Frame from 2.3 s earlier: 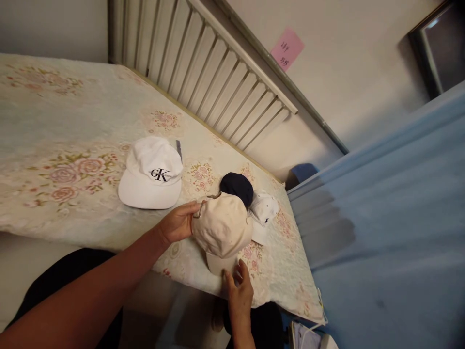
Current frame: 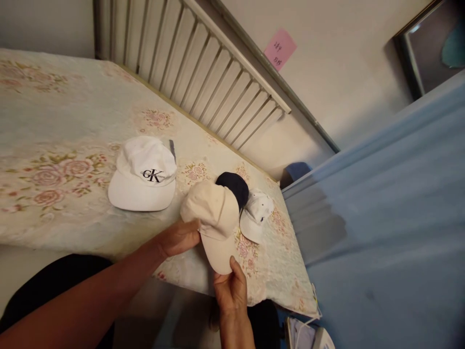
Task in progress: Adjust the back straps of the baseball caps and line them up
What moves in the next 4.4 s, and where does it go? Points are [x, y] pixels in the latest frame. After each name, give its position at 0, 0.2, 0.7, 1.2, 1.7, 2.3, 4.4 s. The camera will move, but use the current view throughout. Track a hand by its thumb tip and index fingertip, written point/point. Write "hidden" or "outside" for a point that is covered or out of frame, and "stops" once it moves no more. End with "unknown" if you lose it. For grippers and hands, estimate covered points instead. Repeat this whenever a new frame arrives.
beige baseball cap: [212, 221] [208, 220] [208, 221] [208, 224] [210, 224] [214, 224] [207, 285]
left hand: [204, 219]/[218, 208] [202, 211]/[211, 203] [198, 207]/[209, 199] [196, 205]/[208, 202] [193, 200]/[206, 193] [189, 196]/[202, 192] [206, 218]/[216, 233]
right hand: [232, 257]/[234, 246] [226, 257]/[228, 248] [225, 259]/[228, 249] [230, 261]/[228, 249] [234, 258]/[227, 249] [238, 253]/[234, 244] [248, 251]/[244, 242]

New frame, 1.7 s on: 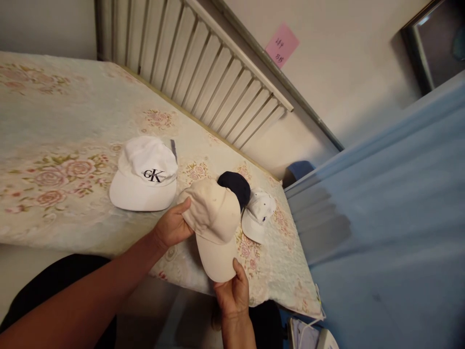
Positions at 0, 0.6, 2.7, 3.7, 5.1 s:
beige baseball cap: [211, 224] [215, 224] [209, 285] [213, 304] [246, 230]
left hand: [194, 199]/[207, 193] [190, 196]/[203, 192] [207, 219]/[217, 233] [215, 257]/[230, 257] [212, 227]/[221, 222]
right hand: [235, 259]/[229, 249] [240, 253]/[236, 244] [250, 251]/[246, 242] [263, 251]/[256, 241] [267, 254]/[263, 248]

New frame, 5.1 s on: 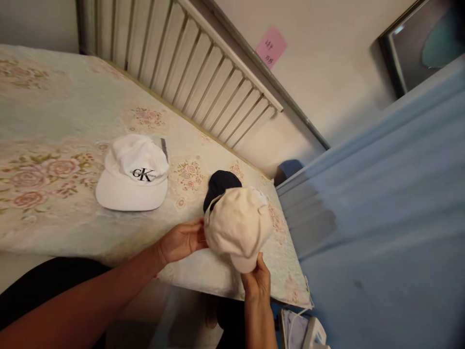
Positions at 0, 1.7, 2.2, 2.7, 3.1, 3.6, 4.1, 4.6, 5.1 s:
beige baseball cap: [238, 227] [214, 267] [210, 269] [217, 265] [208, 252] [206, 223] [199, 162] [189, 180] [188, 182]
left hand: [204, 225]/[213, 220] [209, 234]/[214, 238] [209, 236]/[215, 239] [208, 237]/[216, 233] [201, 222]/[207, 214] [190, 202]/[197, 199] [172, 198]/[174, 198] [174, 206]/[175, 205] [172, 204]/[170, 202]

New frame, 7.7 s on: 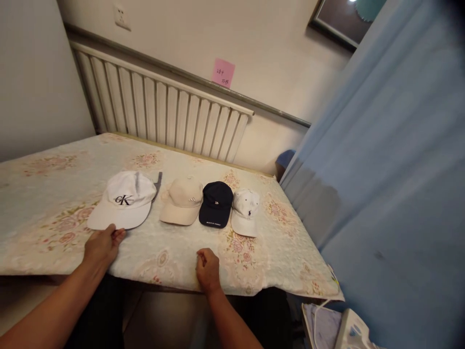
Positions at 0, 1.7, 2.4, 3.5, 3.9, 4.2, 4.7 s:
beige baseball cap: [182, 201] [182, 201] [183, 197] [214, 239] [267, 242] [302, 244] [288, 198]
left hand: [118, 226]/[112, 228] [138, 235]/[140, 234] [173, 218]/[172, 213] [198, 230]/[204, 224] [213, 240]/[211, 244] [198, 239]/[196, 239] [195, 239]/[194, 237]
right hand: [202, 258]/[196, 254] [202, 258]/[196, 255] [200, 253]/[198, 251] [242, 265]/[237, 248] [297, 274]/[287, 257] [327, 272]/[327, 260] [294, 215]/[294, 212]

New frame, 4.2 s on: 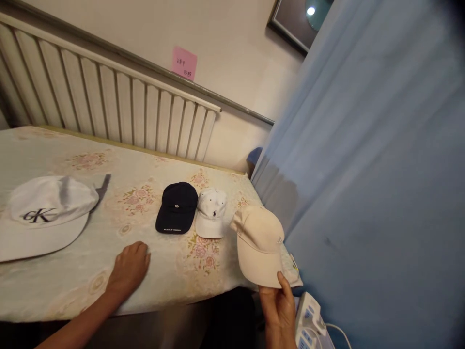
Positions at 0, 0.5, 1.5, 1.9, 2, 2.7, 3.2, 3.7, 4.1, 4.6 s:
beige baseball cap: [259, 243] [252, 197] [243, 211] [240, 216] [239, 218] [237, 223] stops
white CK baseball cap: [42, 215] [42, 215] [42, 215] [42, 215] [42, 215] [42, 215] [47, 220] [42, 220] [36, 227] [31, 221]
right hand: [281, 269]/[284, 256] [259, 214]/[259, 210] unknown

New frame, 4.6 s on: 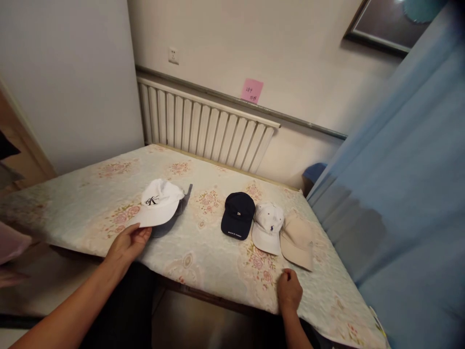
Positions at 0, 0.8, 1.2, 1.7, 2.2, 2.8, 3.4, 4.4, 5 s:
white CK baseball cap: [157, 204] [190, 207] [225, 247] [220, 271] [221, 258] [219, 247] [215, 231] [215, 235] [226, 239]
left hand: [143, 226]/[139, 218] [178, 240]/[174, 224] [205, 278]/[209, 257] [207, 254]/[222, 257] [215, 252]/[217, 236] [220, 249]/[220, 236] [225, 244]/[225, 232] [228, 241]/[228, 226] [234, 239]/[237, 231]
right hand: [286, 274]/[284, 270] [270, 266]/[269, 266] [242, 258]/[240, 244] [246, 274]/[242, 257] [245, 270]/[246, 265] [211, 296]/[221, 269] [229, 285]/[231, 258] [231, 263]/[234, 243] [236, 256]/[250, 238]

